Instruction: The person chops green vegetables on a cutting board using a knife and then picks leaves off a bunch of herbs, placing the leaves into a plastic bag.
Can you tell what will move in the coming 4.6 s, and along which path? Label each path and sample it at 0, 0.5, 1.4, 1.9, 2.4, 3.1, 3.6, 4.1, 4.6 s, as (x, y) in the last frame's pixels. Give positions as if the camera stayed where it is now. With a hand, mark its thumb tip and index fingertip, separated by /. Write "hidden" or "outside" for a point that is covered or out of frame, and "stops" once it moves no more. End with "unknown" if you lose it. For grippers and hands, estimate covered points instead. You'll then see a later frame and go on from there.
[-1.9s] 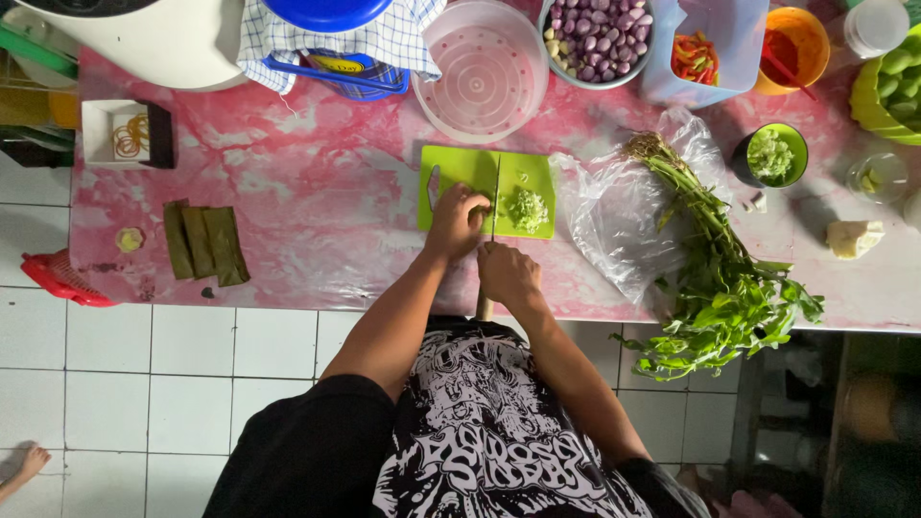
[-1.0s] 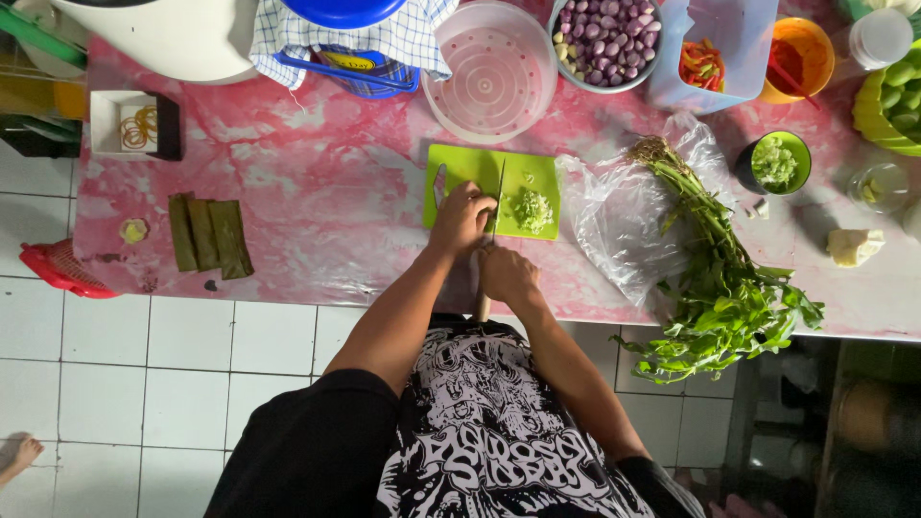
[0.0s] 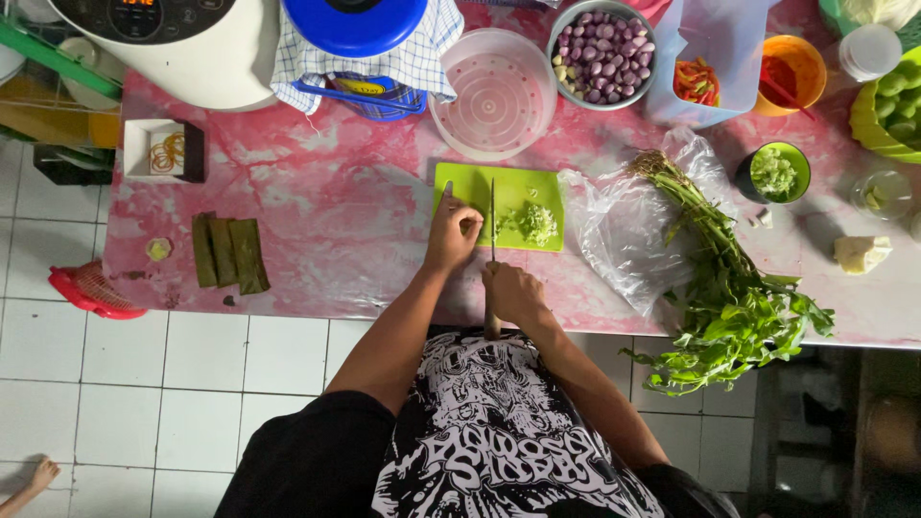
knife with wooden handle: (492, 255) (531, 252) (545, 252) (548, 267) (552, 262) (550, 275) (530, 262) stops
left hand: (478, 218)/(476, 217) (488, 227)/(485, 216) (511, 263)/(549, 245) (496, 242)/(522, 219) (506, 256)/(540, 225) (489, 238)/(522, 206) (497, 228)/(514, 205) (488, 232)/(505, 215) (493, 248)/(505, 222)
right hand: (483, 270)/(488, 271) (520, 266)/(524, 271) (548, 284)/(568, 282) (552, 295)/(567, 286) (557, 282)/(560, 285) (557, 288)/(550, 300) (536, 290)/(546, 273) stops

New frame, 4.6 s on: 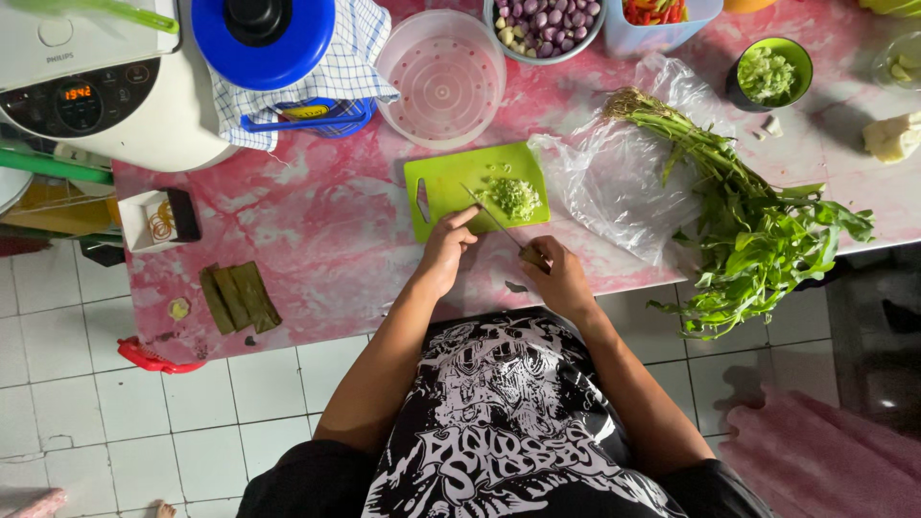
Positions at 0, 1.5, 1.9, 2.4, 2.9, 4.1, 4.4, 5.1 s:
knife with wooden handle: (514, 239) (507, 229) (526, 242) (562, 234) (572, 196) (693, 131) (658, 123) (705, 139)
lime green cutting board: (476, 191) (489, 181) (489, 191) (484, 218) (474, 205) (610, 69) (626, 63) (618, 66)
left hand: (473, 236)/(481, 206) (428, 200)/(413, 201) (431, 203)/(410, 204) (429, 245)/(435, 237) (419, 246)/(424, 222) (578, 161)/(561, 129) (599, 159)/(583, 124) (600, 160)/(576, 124)
right hand: (522, 264)/(529, 246) (514, 253)/(520, 244) (535, 265)/(544, 249) (566, 258)/(576, 241) (585, 224)/(596, 198) (693, 164)/(705, 149) (658, 151)/(666, 142) (704, 165)/(709, 157)

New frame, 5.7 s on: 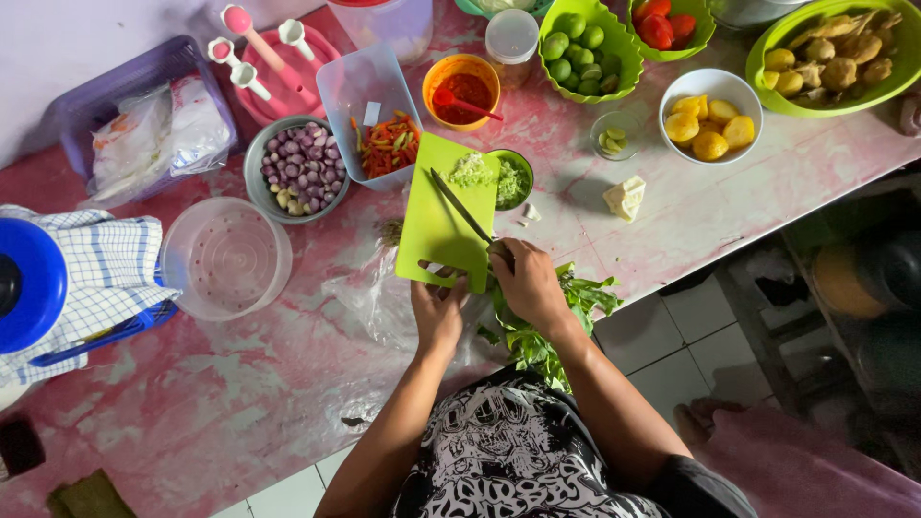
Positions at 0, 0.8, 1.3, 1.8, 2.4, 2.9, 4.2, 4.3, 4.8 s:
knife with wooden handle: (486, 240) (516, 245) (531, 241) (535, 227) (524, 229) (523, 227) (522, 230) (500, 238) (514, 231)
left hand: (463, 280)/(433, 250) (457, 276)/(427, 252) (453, 276)/(426, 254) (457, 278)/(430, 254) (461, 282)/(434, 257) (454, 283)/(428, 259) (444, 288)/(418, 262) (444, 287)/(420, 261) (454, 289)/(430, 261)
right hand: (493, 257)/(496, 248) (526, 264)/(529, 256) (541, 261)/(542, 255) (542, 245)/(542, 239) (531, 244)/(531, 241) (532, 246)/(530, 244) (528, 249)/(528, 244) (512, 263)/(513, 257) (521, 250)/(520, 244)

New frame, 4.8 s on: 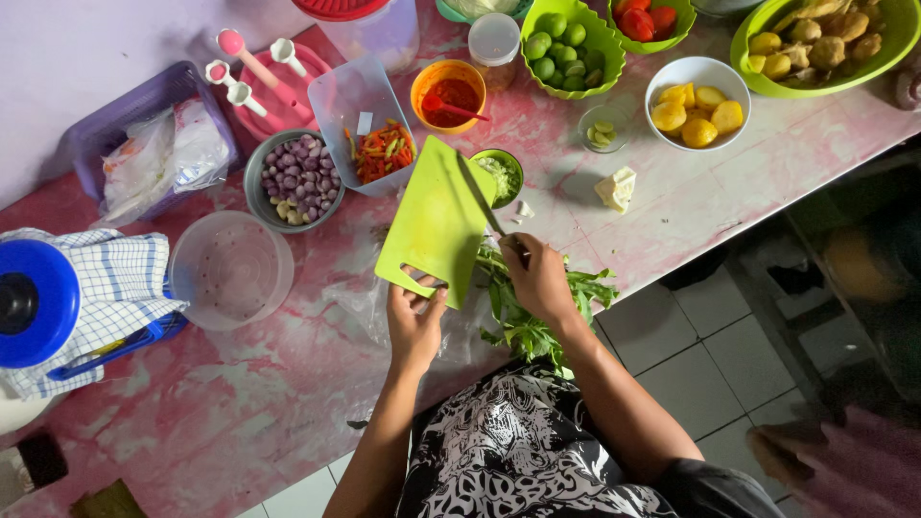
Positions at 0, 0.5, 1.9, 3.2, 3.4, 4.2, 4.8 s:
knife with wooden handle: (498, 230) (513, 226) (499, 220) (523, 214) (522, 217) (526, 209) (533, 244)
lime green cutting board: (436, 222) (438, 223) (418, 222) (414, 223) (418, 216) (460, 244) (443, 227)
left hand: (443, 292)/(418, 265) (442, 291)/(422, 265) (418, 289)/(397, 261) (400, 295)/(382, 266) (404, 290)/(385, 261) (420, 305)/(419, 282) (420, 284)/(409, 253)
right hand: (506, 249)/(505, 242) (517, 244)/(520, 239) (504, 240)/(507, 235) (532, 227)/(527, 245) (531, 229)/(527, 241) (538, 204)/(518, 226) (545, 252)/(533, 270)

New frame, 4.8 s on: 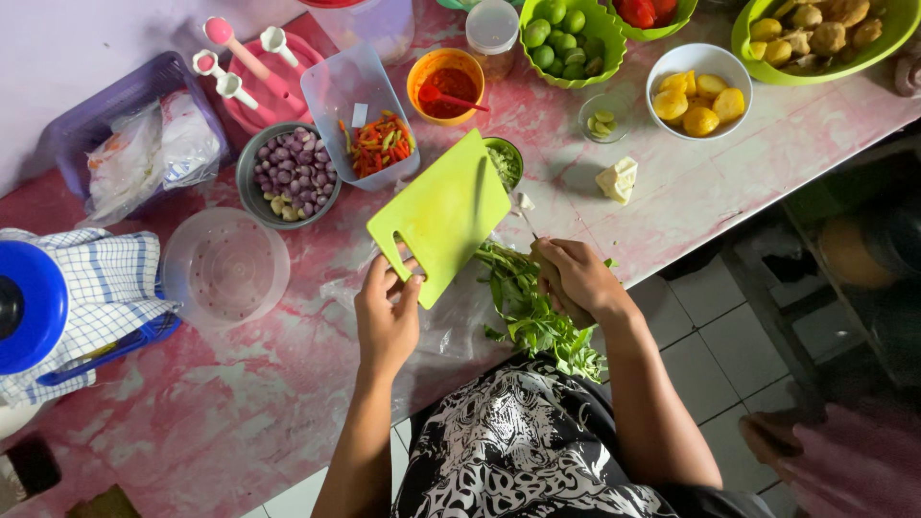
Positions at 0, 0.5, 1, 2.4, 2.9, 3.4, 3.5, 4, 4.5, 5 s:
knife with wooden handle: (532, 235) (524, 215) (530, 201) (520, 204) (499, 211) (467, 256) (445, 278) (369, 348) (349, 341) (331, 334)
lime green cutting board: (440, 217) (425, 225) (441, 229) (432, 208) (409, 200) (373, 267) (356, 296) (325, 380) (325, 370) (300, 366)
left hand: (418, 277)/(405, 245) (389, 288)/(376, 261) (402, 289)/(395, 264) (409, 261)/(395, 234) (398, 247)/(384, 221) (327, 298)/(321, 275) (312, 330)/(306, 306) (295, 421)/(286, 401) (302, 411)/(283, 396) (344, 379)/(333, 364)
right hand: (544, 242)/(532, 261) (526, 243)/(522, 237) (531, 249)/(545, 200) (538, 248)/(550, 204) (535, 244)/(533, 198) (501, 287)/(511, 253) (481, 304)/(490, 269) (416, 364)/(413, 332) (391, 365)/(388, 328) (410, 362)/(417, 327)

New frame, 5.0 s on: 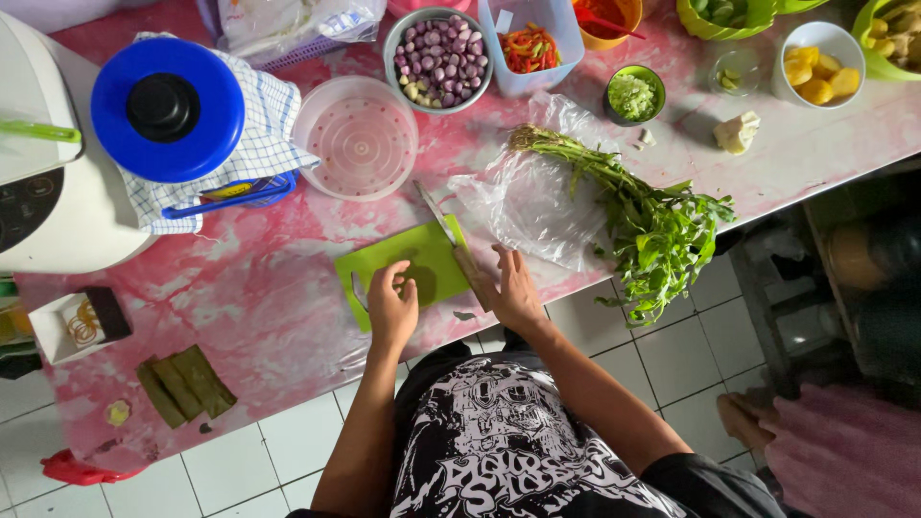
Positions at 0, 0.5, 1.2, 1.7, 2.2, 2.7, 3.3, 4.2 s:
small black cup with green interior: (633, 95) (633, 95) (608, 79) (600, 81) (602, 85) (603, 82) (603, 63) (593, 60)
left hand: (409, 281)/(402, 263) (474, 254)/(470, 231) (554, 159)/(560, 131) (558, 132)/(559, 98) (561, 137)/(549, 111) (574, 121)/(586, 78) (553, 84)/(544, 73) (491, 80)/(498, 92)
right hand: (480, 278)/(495, 246) (569, 220)/(584, 192) (587, 119)/(653, 51) (580, 120)/(631, 44) (582, 127)/(619, 54) (588, 124)/(609, 74) (586, 104)/(627, 49) (574, 96)/(622, 38)

